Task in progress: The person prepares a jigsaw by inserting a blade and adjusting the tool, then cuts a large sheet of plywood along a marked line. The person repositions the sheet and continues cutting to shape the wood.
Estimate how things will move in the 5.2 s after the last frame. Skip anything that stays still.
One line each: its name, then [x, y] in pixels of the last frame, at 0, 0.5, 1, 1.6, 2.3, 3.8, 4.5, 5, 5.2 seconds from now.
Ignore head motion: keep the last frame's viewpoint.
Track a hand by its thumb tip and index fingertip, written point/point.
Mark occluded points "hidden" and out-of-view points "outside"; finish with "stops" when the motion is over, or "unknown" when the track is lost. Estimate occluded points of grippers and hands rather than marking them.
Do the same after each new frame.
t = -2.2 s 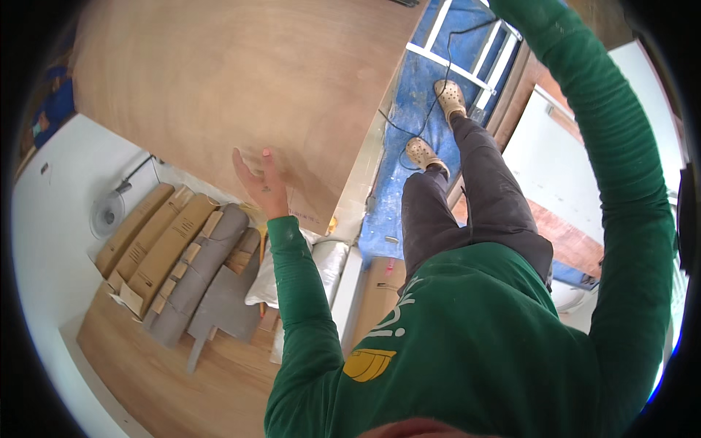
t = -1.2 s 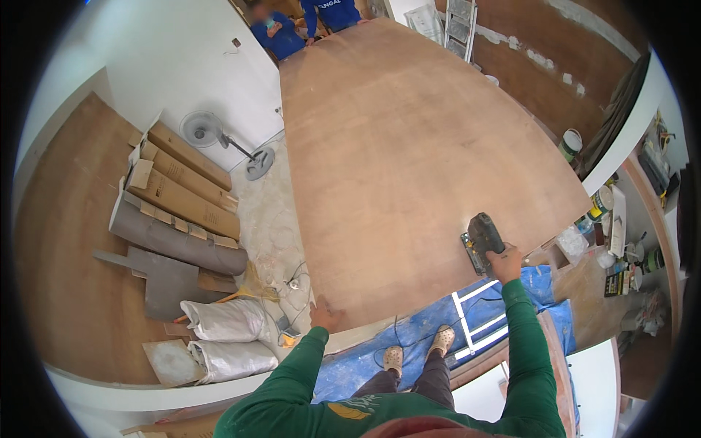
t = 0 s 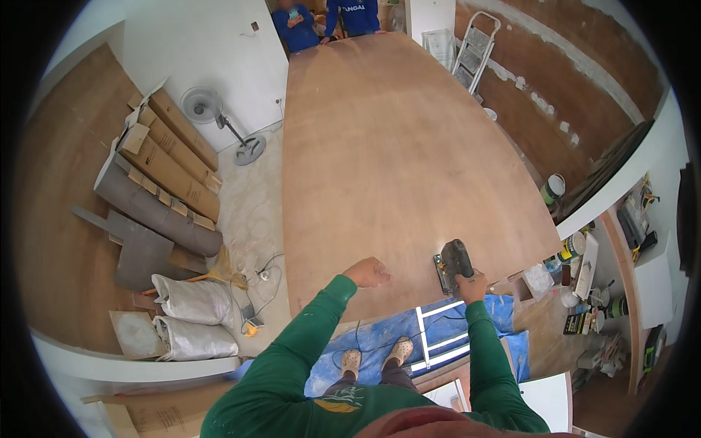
dark grey jigsaw: [453, 265] [454, 268] [454, 266] [453, 265] [453, 266] [460, 268] [461, 281] [464, 249] [468, 241]
left hand: [396, 283]/[393, 281] [423, 291]/[414, 287] [401, 309]/[389, 308] [380, 316]/[375, 309] [355, 312]/[345, 292] [478, 246]/[484, 240] [467, 269]/[475, 254] [475, 278]/[489, 243] [479, 275]/[491, 240]
right hand: [458, 276]/[464, 275] [459, 276]/[464, 277] [459, 277]/[463, 276] [459, 276]/[464, 276] [460, 276]/[464, 276] [465, 274]/[479, 270] [474, 338]/[475, 328] [428, 314]/[424, 303] [426, 310]/[422, 300]

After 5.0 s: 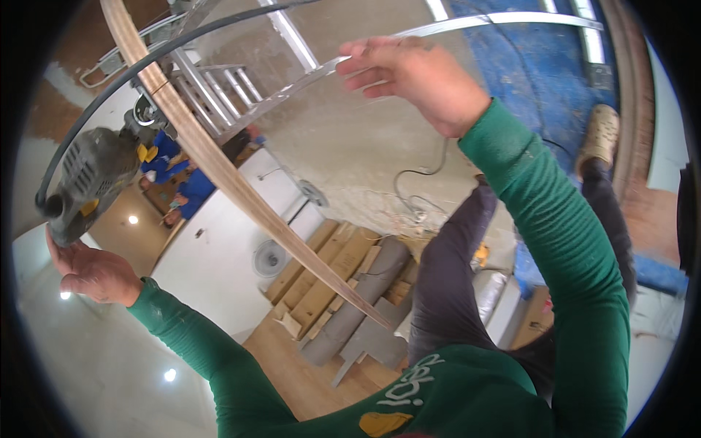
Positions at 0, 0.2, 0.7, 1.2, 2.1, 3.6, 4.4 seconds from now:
dark grey jigsaw: [96, 175] [87, 184] [77, 193] [99, 183] [125, 131] [129, 121] [135, 131]
left hand: [62, 291]/[50, 223] [56, 282]/[49, 222] [55, 275]/[47, 232] [78, 220]/[82, 178] [288, 231]/[280, 231] [335, 255]/[347, 249] [341, 248]/[355, 246]
right hand: [364, 53]/[349, 57] [372, 45]/[362, 47] [364, 61]/[357, 61] [151, 380]/[81, 322] [101, 149]/[99, 111] [99, 141]/[92, 106] [105, 139]/[100, 115]

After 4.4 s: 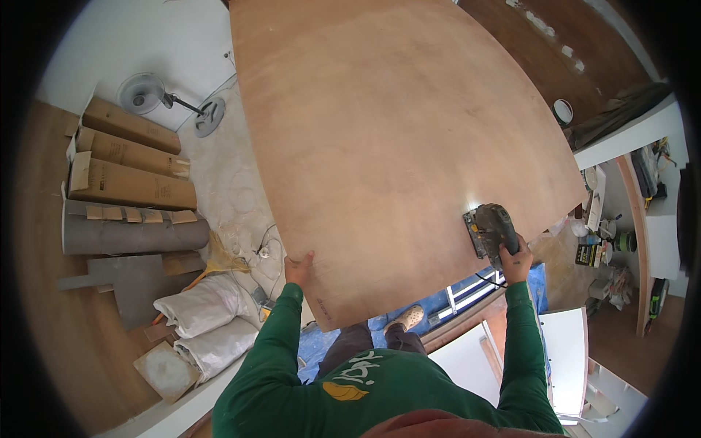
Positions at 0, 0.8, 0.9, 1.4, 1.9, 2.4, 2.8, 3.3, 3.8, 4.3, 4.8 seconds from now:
dark grey jigsaw: [491, 232] [490, 235] [491, 235] [491, 229] [490, 227] [490, 226] [490, 226] [490, 225] [489, 222] stops
left hand: [311, 254]/[299, 255] [255, 29]/[278, 67] [325, 90]/[313, 109] [379, 218]/[354, 180] [377, 215]/[352, 172] [378, 216]/[351, 173] [379, 218]/[353, 175] [380, 217]/[354, 174] [381, 217]/[354, 175] [380, 218]/[354, 175] [459, 327]/[455, 310]

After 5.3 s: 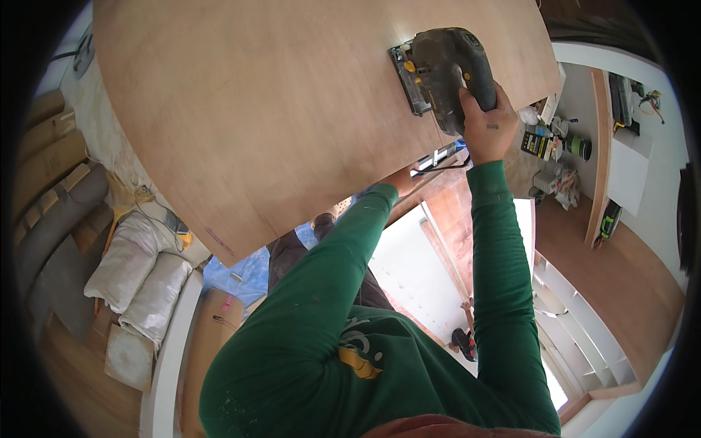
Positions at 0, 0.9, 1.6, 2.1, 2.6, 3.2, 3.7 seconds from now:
dark grey jigsaw: [445, 77] [440, 66] [435, 65] [434, 63] stops
black power cord: [438, 169] [331, 208] [280, 201] [259, 127] [277, 119] stops
left hand: [421, 181]/[414, 166] [235, 292]/[231, 290] [132, 273]/[132, 273] [109, 136]/[109, 128] [177, 37]/[166, 17] [182, 24]/[153, 25] [181, 26]/[153, 26]
right hand: [464, 90]/[477, 81] [461, 74]/[471, 64] [454, 74]/[463, 62] [454, 73]/[465, 62] [459, 77]/[471, 71] stops

